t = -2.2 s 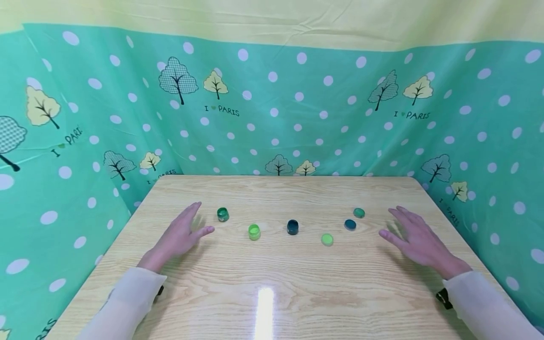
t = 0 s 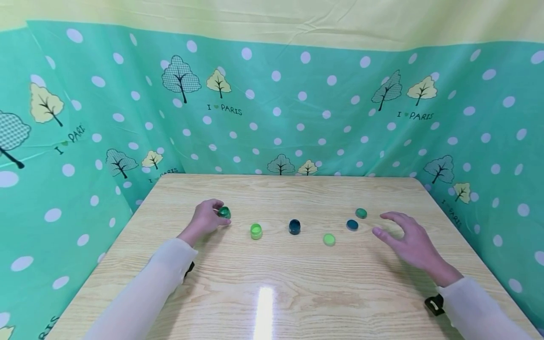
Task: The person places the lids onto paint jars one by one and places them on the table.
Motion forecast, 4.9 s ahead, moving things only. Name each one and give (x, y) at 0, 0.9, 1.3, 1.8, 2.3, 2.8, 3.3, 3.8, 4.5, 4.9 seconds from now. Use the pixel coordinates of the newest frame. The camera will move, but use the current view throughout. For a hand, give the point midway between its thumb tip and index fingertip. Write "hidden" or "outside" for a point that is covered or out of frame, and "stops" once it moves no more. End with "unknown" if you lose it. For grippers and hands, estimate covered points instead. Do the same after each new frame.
dark green paint jar: (224, 213) (225, 214) (226, 213) (225, 216) (226, 222) (230, 228) (240, 234) (249, 240) (259, 245) (261, 246)
left hand: (222, 213) (223, 216) (224, 217) (224, 220) (225, 227) (229, 234) (239, 241) (248, 246) (258, 253) (260, 254)

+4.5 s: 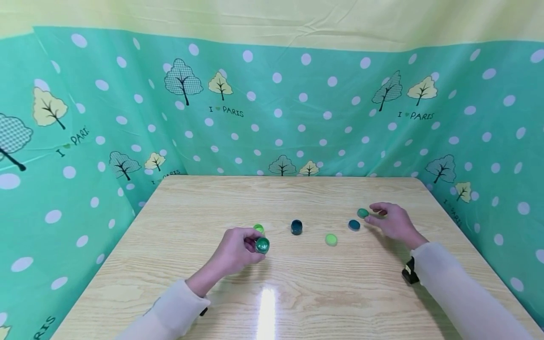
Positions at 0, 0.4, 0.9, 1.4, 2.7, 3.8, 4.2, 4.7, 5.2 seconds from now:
dark green paint jar: (262, 246) (263, 247) (264, 247) (266, 248) (275, 250) (278, 255) (278, 255) (282, 254) (284, 255)
dark green jar lid: (363, 212) (363, 212) (362, 212) (362, 213) (363, 209) (350, 216) (342, 220) (333, 224) (325, 230)
left hand: (260, 253) (262, 254) (264, 255) (265, 255) (273, 259) (276, 262) (277, 262) (280, 262) (283, 262)
right hand: (367, 213) (365, 213) (363, 213) (360, 213) (361, 211) (347, 219) (338, 222) (328, 227) (320, 233)

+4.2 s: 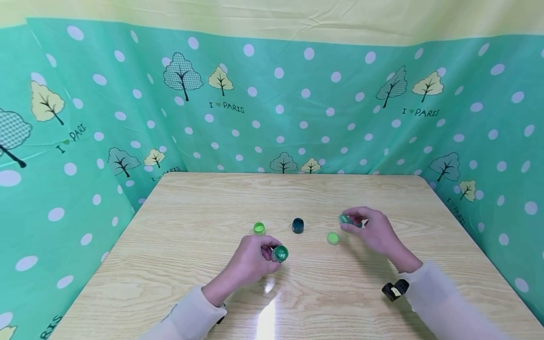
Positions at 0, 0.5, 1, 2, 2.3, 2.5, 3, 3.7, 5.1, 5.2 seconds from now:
dark green paint jar: (280, 254) (283, 254) (286, 255) stops
dark green jar lid: (345, 219) (335, 224) (327, 230) (314, 238) (310, 240) (308, 241) (303, 245) (300, 251) (296, 254) (296, 254)
left hand: (278, 262) (281, 261) (284, 261) (287, 260) stops
right hand: (341, 222) (331, 227) (323, 232) (309, 241) (306, 242) (304, 243) (299, 247) (296, 254) stops

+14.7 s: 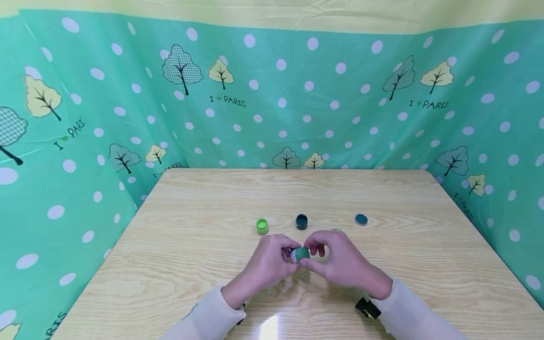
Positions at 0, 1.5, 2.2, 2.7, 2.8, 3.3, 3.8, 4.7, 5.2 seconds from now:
dark green paint jar: (294, 256) (294, 256) (294, 256) (294, 257) (294, 257) (295, 256) (295, 256) (294, 251) (288, 244)
dark green jar lid: (303, 254) (304, 255) (303, 254) (302, 255) (302, 255) (303, 255) (303, 254) (301, 249) (292, 240)
left hand: (299, 262) (299, 262) (300, 262) (299, 263) (299, 263) (300, 263) (300, 263) (299, 257) (291, 247)
right hand: (299, 262) (299, 260) (301, 263) (304, 262) (303, 262) (301, 264) (301, 265) (305, 254) (310, 252)

